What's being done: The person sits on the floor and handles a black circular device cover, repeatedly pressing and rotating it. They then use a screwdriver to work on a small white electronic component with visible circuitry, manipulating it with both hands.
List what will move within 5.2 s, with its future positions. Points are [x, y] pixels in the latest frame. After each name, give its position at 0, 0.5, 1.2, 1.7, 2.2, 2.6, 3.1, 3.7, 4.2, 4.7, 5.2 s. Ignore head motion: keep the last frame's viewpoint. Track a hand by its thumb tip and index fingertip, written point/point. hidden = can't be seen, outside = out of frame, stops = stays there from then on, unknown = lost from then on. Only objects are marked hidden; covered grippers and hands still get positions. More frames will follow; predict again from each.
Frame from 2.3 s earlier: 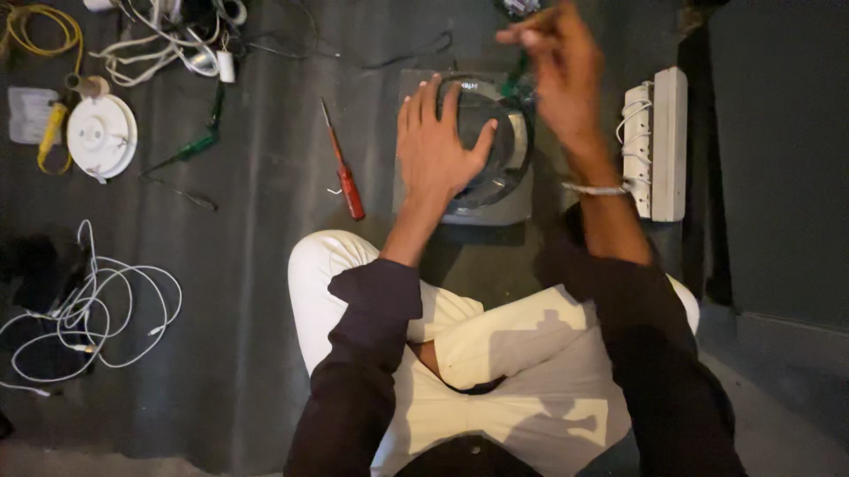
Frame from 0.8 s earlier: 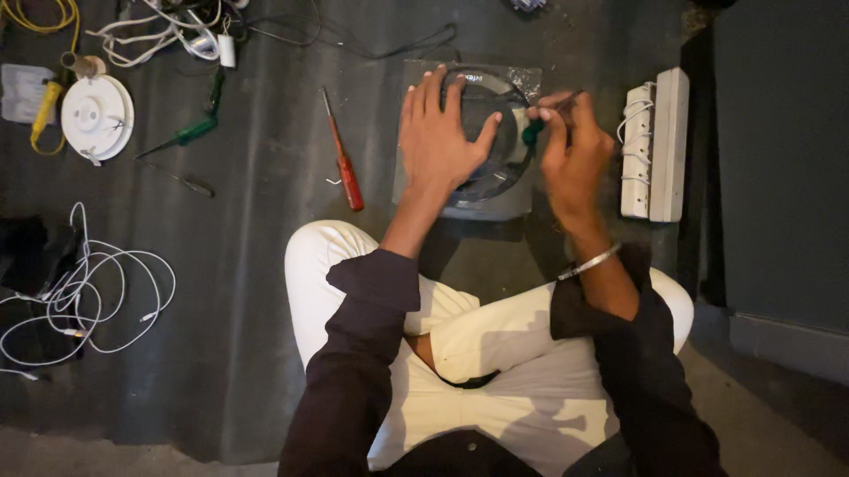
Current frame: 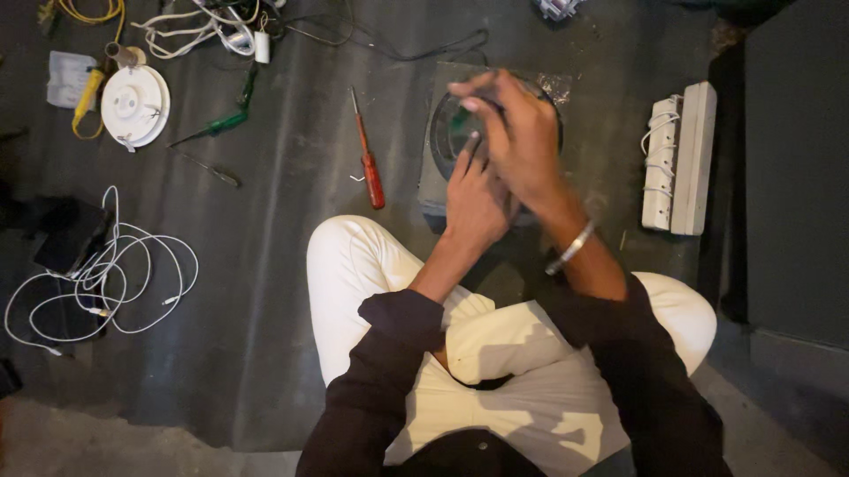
green-handled screwdriver: [464, 109] [450, 112] [574, 123] [607, 122] [551, 141] [515, 116] [531, 113] [513, 119] [606, 132] [571, 159] [576, 159]
left hand: [521, 188]/[517, 155] [525, 181]/[531, 138] [525, 172]/[530, 135] [513, 171]/[503, 145] [490, 164]/[488, 137] [485, 163]/[481, 141] [484, 165]/[481, 141] [487, 164]/[484, 140] [439, 145]/[440, 131] [419, 148]/[422, 148] [416, 159]/[426, 157]
right hand: [476, 100]/[471, 90] [454, 108]/[447, 100] [591, 113]/[588, 111] [606, 124]/[588, 116] [565, 129]/[559, 125] [524, 110]/[520, 105] [547, 105]/[540, 100] [520, 109]/[517, 102] [604, 126]/[593, 119] [573, 142]/[559, 151] [552, 164]/[541, 162]

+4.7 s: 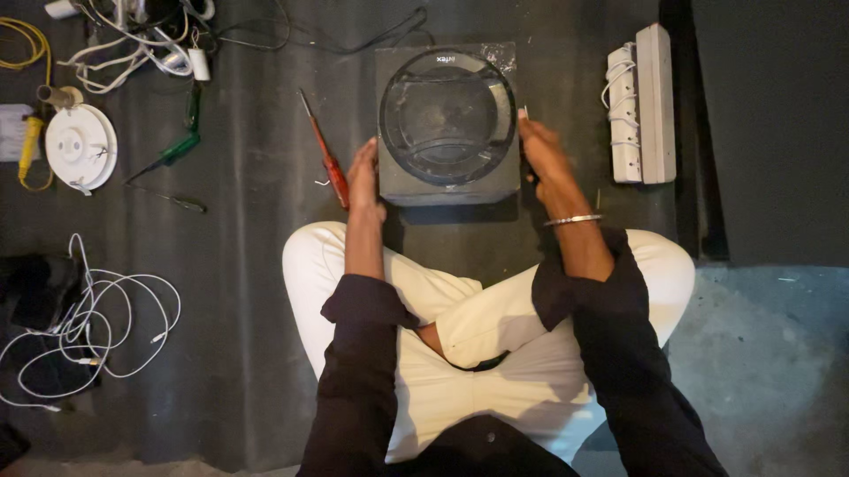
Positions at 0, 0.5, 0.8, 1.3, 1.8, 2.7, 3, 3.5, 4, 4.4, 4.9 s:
black speaker box with round cover: [447, 123] [447, 127] [447, 129] [462, 118] [463, 114] [483, 87] [485, 90] [482, 88] [505, 88] [509, 94] [502, 90]
green-handled screwdriver: [525, 133] [531, 132] [534, 132] [539, 131] [558, 114] [565, 107] [491, 157] [447, 183] [503, 159] [546, 141] [518, 161]
left hand: [370, 146]/[376, 145] [373, 156]/[383, 152] [364, 150]/[370, 149] [381, 131]/[390, 147] [359, 159]/[371, 155] [442, 179]/[438, 173] [397, 154]/[403, 151] [399, 143]/[398, 123] [435, 154]/[423, 122] [440, 160]/[428, 139] [448, 185]/[438, 159]
right hand: [524, 116]/[513, 126] [509, 140]/[498, 139] [521, 135]/[512, 146] [539, 124]/[524, 131] [531, 105]/[539, 106] [557, 122]/[557, 101] [460, 161]/[485, 130] [447, 178]/[438, 139] [493, 150]/[525, 94] [501, 156]/[582, 96] [483, 168]/[538, 89]

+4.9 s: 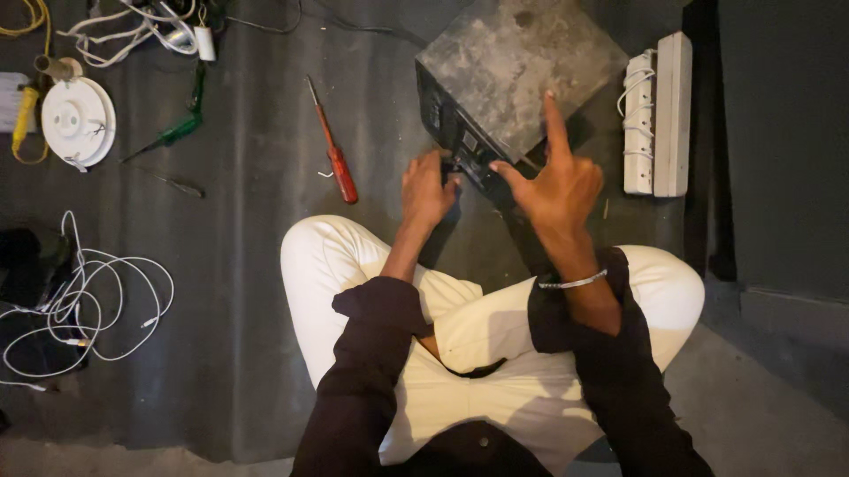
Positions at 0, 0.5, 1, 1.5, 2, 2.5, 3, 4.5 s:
black speaker box with round cover: [517, 86] [515, 87] [518, 84] [520, 90] [519, 90] [519, 89] [519, 86] [547, 78]
green-handled screwdriver: [531, 162] [537, 155] [525, 152] [521, 159] [519, 159] [515, 161] [515, 162] [566, 140]
left hand: [456, 181]/[446, 154] [469, 185]/[463, 157] [470, 192]/[460, 155] [473, 192]/[468, 164] [473, 190]/[466, 161] [471, 183]/[463, 158] [477, 192]/[462, 161] [503, 193]/[487, 146]
right hand: [494, 166]/[556, 88] [507, 152]/[543, 94] [499, 168]/[554, 90] [499, 171]/[562, 90] [497, 173]/[562, 90] [499, 175]/[562, 91] [498, 174]/[560, 91] [562, 157]/[586, 83]

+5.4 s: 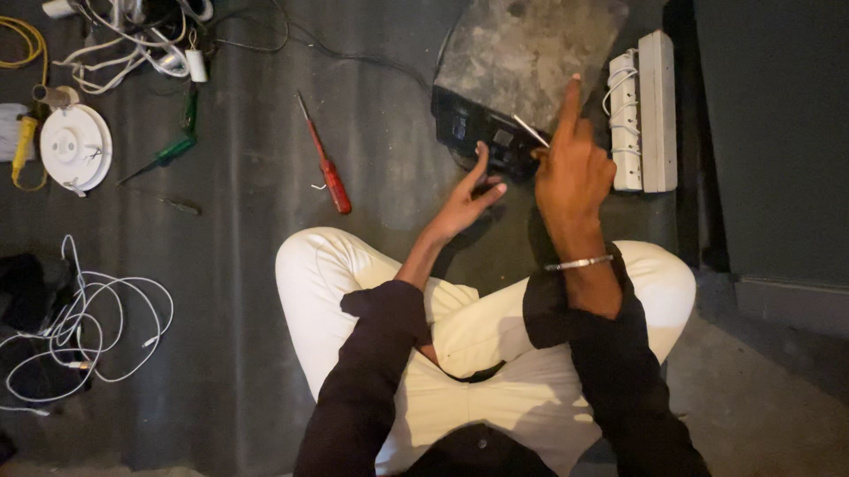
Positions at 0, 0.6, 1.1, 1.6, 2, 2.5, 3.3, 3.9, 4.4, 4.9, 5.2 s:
black speaker box with round cover: [528, 76] [540, 55] [539, 72] [540, 98] [526, 109] [519, 112] [525, 91] [541, 77] [543, 74] [559, 94] [554, 99]
green-handled screwdriver: [543, 142] [526, 131] [516, 146] [522, 136] [524, 111] [518, 101] [518, 106] [496, 131] [472, 126] [515, 177] [488, 193]
left hand: [502, 190]/[478, 143] [512, 170]/[497, 122] [466, 185]/[467, 160] [453, 190]/[451, 173] [450, 204]/[445, 186] [460, 203]/[455, 184] [458, 191]/[442, 166] [448, 174]/[439, 148] [442, 170]/[434, 149] stops
right hand: [541, 155]/[583, 79] [540, 119]/[553, 82] [552, 138]/[560, 98] [552, 130]/[561, 123] [547, 131]/[546, 126] [545, 116]/[541, 106] [547, 120]/[542, 117] [517, 123]/[520, 94] [470, 119]/[463, 95] [507, 173]/[521, 155] [472, 189]/[502, 174]

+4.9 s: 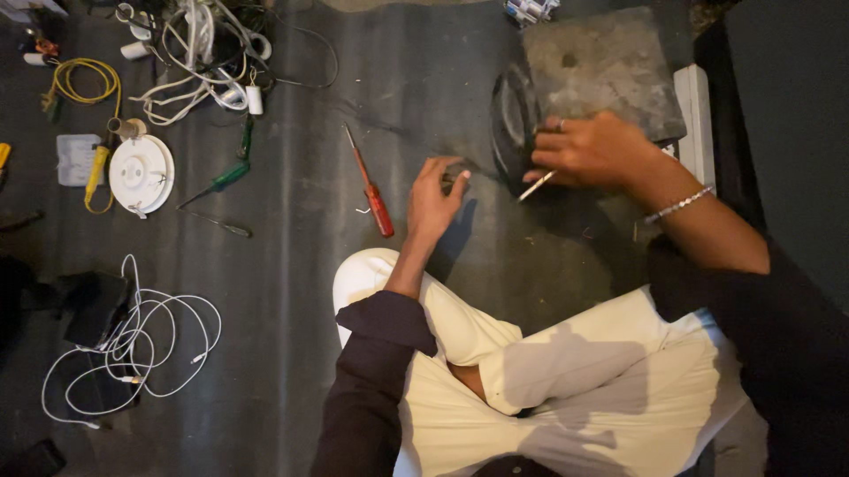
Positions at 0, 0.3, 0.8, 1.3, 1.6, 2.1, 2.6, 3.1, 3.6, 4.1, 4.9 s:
black speaker box with round cover: [588, 95] [583, 98] [576, 92] [581, 67] [581, 61] [578, 64] [578, 75] [573, 97] [574, 94] [572, 99] [578, 90]
green-handled screwdriver: [544, 180] [517, 195] [518, 186] [524, 183] [525, 177] [514, 171] [527, 137] [524, 136] [514, 135] [519, 150] [525, 113]
white cage-like component with circuit board: [531, 9] [531, 9] [531, 9] [531, 9] outside [469, 32] [468, 116] [467, 152] [454, 158] [437, 162] [426, 186]
left hand: [466, 174]/[459, 158] [470, 175]/[463, 158] [475, 63]/[488, 56] [504, 32]/[521, 2] [496, 31]/outside [464, 92]/[452, 39] [474, 146]/[440, 110] [488, 181]/[421, 135] [444, 181]/[438, 141] [389, 168]/[428, 142] [390, 180]/[444, 169]
right hand: [536, 177]/[550, 158] [500, 191]/[531, 176] [489, 187]/[525, 167] [493, 194]/[533, 161] [492, 188]/[527, 154] [485, 175]/[523, 149] [493, 143]/[515, 124] [501, 138]/[514, 123] [493, 132]/[510, 126] [497, 132]/[516, 134] [508, 102]/[529, 104]

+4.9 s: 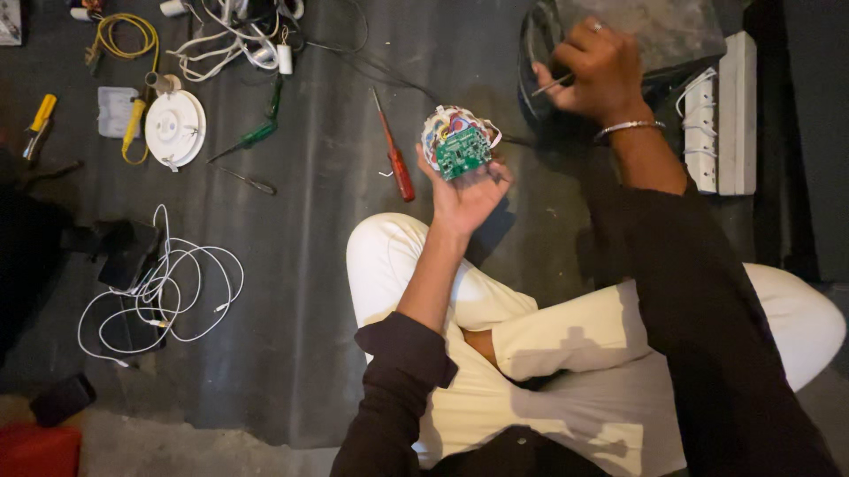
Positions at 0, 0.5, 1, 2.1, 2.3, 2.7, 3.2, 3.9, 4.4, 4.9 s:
green-handled screwdriver: [560, 80] [560, 76] [541, 92] [569, 170] [577, 161] [579, 160] [590, 151] [592, 152] [589, 157] [595, 151]
white cage-like component with circuit board: [458, 143] [467, 148] [475, 147] [510, 141] [516, 137] [523, 143] [531, 148] [528, 151] [520, 153] [508, 142]
left hand: [414, 145]/[471, 136] [422, 140]/[476, 120] [436, 126]/[489, 116] [489, 139]/[488, 112] [490, 141]/[486, 112] [484, 144]/[482, 116] [489, 148]/[498, 109] [490, 146]/[510, 111] [479, 142]/[505, 108] [464, 134]/[512, 132]
right hand: [543, 67]/[565, 69] [543, 66]/[565, 71] [525, 86]/[550, 86] [548, 147]/[537, 132] [536, 154]/[536, 130] [548, 162]/[540, 133] [554, 168]/[552, 111] [550, 164]/[553, 112] [546, 166]/[550, 118] [554, 149]/[548, 131]

